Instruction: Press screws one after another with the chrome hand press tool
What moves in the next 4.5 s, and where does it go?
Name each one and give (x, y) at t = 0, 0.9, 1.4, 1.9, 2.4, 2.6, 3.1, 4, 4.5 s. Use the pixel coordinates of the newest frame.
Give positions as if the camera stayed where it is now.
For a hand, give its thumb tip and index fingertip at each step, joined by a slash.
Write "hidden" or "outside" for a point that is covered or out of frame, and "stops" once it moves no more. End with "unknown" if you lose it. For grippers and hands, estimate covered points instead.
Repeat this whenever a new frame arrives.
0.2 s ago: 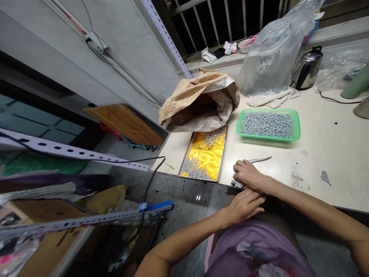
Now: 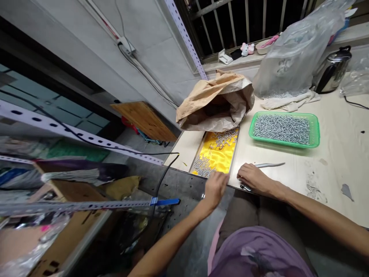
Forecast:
chrome hand press tool: (251, 177) (257, 177) (257, 173) (254, 177) (260, 176) (261, 177) (262, 177) stops
left hand: (229, 180)/(231, 179) (216, 166)/(214, 169) (250, 181)/(245, 180) (248, 177)/(243, 178) (259, 179)/(252, 184) (260, 180)/(253, 185) (262, 183)/(254, 187) (262, 189)/(255, 190) (260, 187)/(253, 190)
right hand: (239, 177)/(239, 179) (277, 174)/(270, 171) (249, 178)/(241, 176) (263, 184)/(260, 177) (277, 175)/(275, 175) (277, 175)/(275, 176) (278, 176)/(275, 178) (272, 184)/(268, 159) (274, 181)/(276, 172)

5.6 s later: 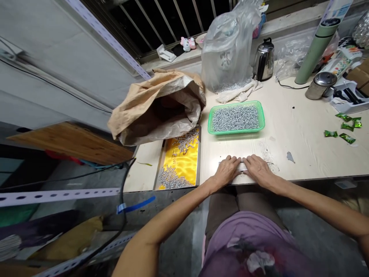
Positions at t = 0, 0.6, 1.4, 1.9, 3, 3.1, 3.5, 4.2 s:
chrome hand press tool: (242, 167) (228, 169) stops
left hand: (239, 171)/(240, 162) (222, 176)/(219, 178) (176, 160)/(177, 163) (183, 175)/(183, 177) (225, 176)/(222, 179) (225, 176)/(222, 179) (224, 176)/(221, 181) (226, 178)/(218, 182)
right hand: (244, 170)/(243, 163) (239, 170)/(240, 172) (240, 168)/(240, 172) (237, 168)/(241, 171) (243, 169)/(241, 172) (243, 169)/(241, 172) (243, 169)/(241, 173) (234, 166)/(232, 152)

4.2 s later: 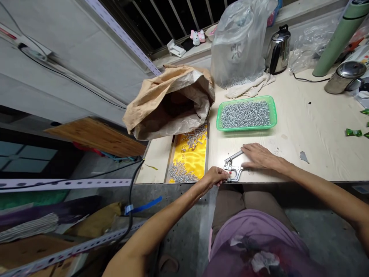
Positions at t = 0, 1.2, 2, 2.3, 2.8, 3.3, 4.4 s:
chrome hand press tool: (234, 168) (233, 167) (243, 165) (244, 167) (231, 170) (234, 166) (232, 167)
left hand: (234, 175)/(226, 179) (234, 175)/(229, 179) (242, 170)/(242, 160) (242, 170)/(242, 165) (220, 171)/(219, 173) (221, 167)/(220, 168) (198, 167)/(199, 169)
right hand: (243, 164)/(240, 150) (244, 170)/(240, 149) (247, 168)/(247, 163) (248, 167)/(247, 166) (246, 174)/(245, 168) (248, 163)/(248, 166) (247, 163)/(248, 167)

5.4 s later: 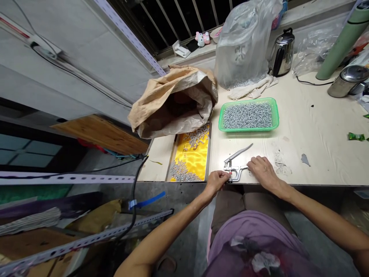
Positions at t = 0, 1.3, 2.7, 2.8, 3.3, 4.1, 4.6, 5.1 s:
chrome hand press tool: (235, 168) (234, 168) (244, 167) (238, 165) (231, 166) (240, 166) stops
left hand: (232, 173)/(228, 179) (233, 173)/(230, 179) (244, 174)/(246, 162) (247, 180)/(249, 168) (236, 178)/(236, 175) (214, 137)/(214, 131) (188, 171)/(190, 172) (188, 171)/(189, 174)
right hand: (251, 165)/(250, 169) (244, 169)/(243, 153) (248, 167)/(248, 160) (250, 161)/(250, 159) (238, 167)/(241, 166) (252, 165)/(252, 168) stops

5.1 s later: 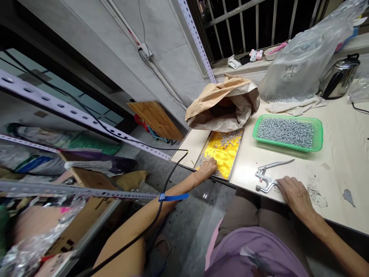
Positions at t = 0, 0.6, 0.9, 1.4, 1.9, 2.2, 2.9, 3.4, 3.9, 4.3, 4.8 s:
chrome hand press tool: (266, 178) (265, 179) (265, 179) (266, 180) (265, 180) (265, 180) (279, 179) (280, 180) (266, 179) stops
left hand: (214, 167)/(214, 170) (260, 183)/(257, 186) (259, 184)/(257, 187) (260, 185)/(258, 187) (260, 186)/(258, 188) (260, 187)/(257, 189) (277, 188)/(278, 173) (282, 184)/(278, 178) (263, 174)/(258, 174) (250, 180)/(248, 181) (224, 146)/(224, 148)
right hand: (278, 183)/(277, 184) (282, 185)/(277, 185) (280, 184)/(277, 186) (279, 185)/(277, 185) (274, 189)/(275, 162) (279, 190)/(276, 165) (281, 185)/(278, 172) (281, 180)/(283, 183) (282, 186)/(278, 175) (277, 183)/(277, 186) (279, 182)/(277, 186)

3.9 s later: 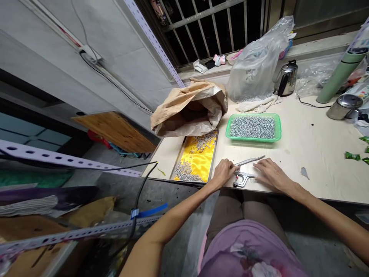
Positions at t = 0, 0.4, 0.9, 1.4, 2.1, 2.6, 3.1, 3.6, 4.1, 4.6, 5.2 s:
left hand: (239, 168)/(235, 170) (228, 177)/(227, 178) (198, 150)/(199, 151) (187, 170)/(189, 171) (193, 160)/(190, 163) (227, 169)/(226, 172) (235, 177)/(235, 180) (237, 179)/(233, 185) stops
right hand: (255, 176)/(251, 166) (252, 174)/(252, 177) (252, 173)/(252, 177) (250, 174)/(251, 176) (250, 174)/(251, 177) (256, 174)/(253, 178) (253, 175)/(252, 177) (254, 176)/(252, 179) (252, 157)/(250, 160) (248, 167)/(250, 160) (252, 179)/(253, 165)

